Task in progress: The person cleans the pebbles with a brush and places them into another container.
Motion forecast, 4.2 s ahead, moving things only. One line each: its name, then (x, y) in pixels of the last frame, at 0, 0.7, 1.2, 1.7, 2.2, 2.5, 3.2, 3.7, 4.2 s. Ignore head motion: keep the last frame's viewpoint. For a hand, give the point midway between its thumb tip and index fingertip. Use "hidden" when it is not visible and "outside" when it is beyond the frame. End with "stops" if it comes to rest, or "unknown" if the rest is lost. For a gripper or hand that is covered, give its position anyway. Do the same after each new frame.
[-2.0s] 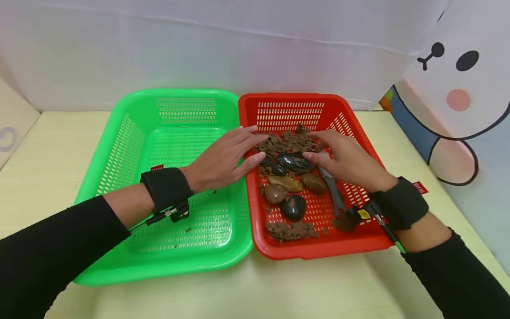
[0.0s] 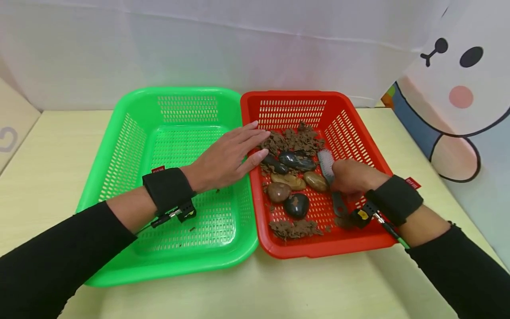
grey-blue scrub brush: (331, 176) (329, 176) (333, 155) (331, 142) (331, 137) (329, 136) (333, 134) stops
right hand: (333, 191) (329, 191) (327, 164) (332, 154) (326, 142) (327, 144) (326, 146) stops

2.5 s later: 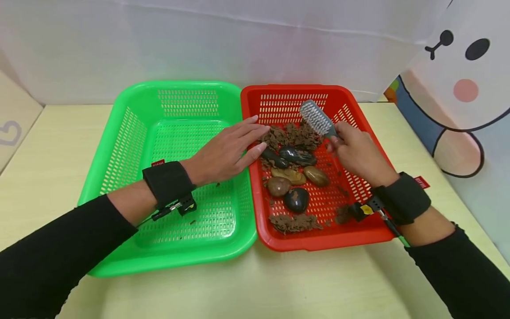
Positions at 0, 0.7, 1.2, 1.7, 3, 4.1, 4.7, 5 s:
right hand: (328, 138) (326, 141) (327, 144) (326, 144) (328, 144) (320, 152) stops

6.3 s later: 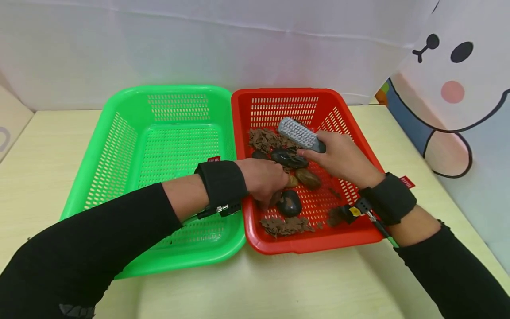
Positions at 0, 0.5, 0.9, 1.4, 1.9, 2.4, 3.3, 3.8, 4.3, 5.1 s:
grey-blue scrub brush: (312, 143) (315, 141) (315, 141) (316, 133) (304, 122) (291, 129) (286, 136) (287, 136) (289, 132) (289, 132)
round brown pebble: (273, 194) (292, 174) (268, 146) (266, 141) (256, 135) stops
left hand: (272, 201) (292, 189) (281, 143) (273, 141) (265, 130) (264, 129) (265, 133) stops
right hand: (304, 153) (305, 150) (304, 148) (305, 139) (297, 122) (289, 129) (286, 138) (287, 138) stops

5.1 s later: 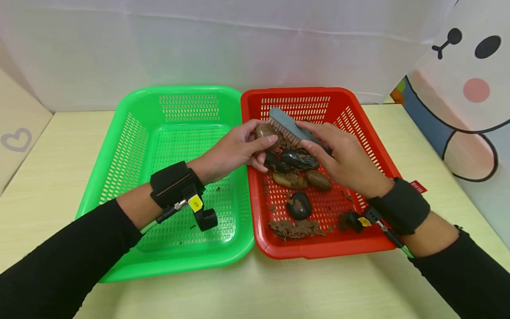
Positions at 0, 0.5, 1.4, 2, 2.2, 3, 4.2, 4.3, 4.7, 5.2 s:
left hand: (274, 135) (274, 135) (273, 136) (276, 139) (272, 142) (266, 123) (266, 123) (267, 123) (268, 125) (269, 126)

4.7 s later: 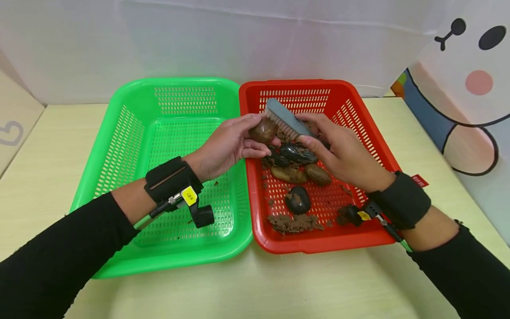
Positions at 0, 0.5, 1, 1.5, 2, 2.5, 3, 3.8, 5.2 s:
left hand: (267, 118) (268, 120) (262, 119) (266, 124) (268, 127) (271, 129) (270, 129) (266, 125) (265, 123)

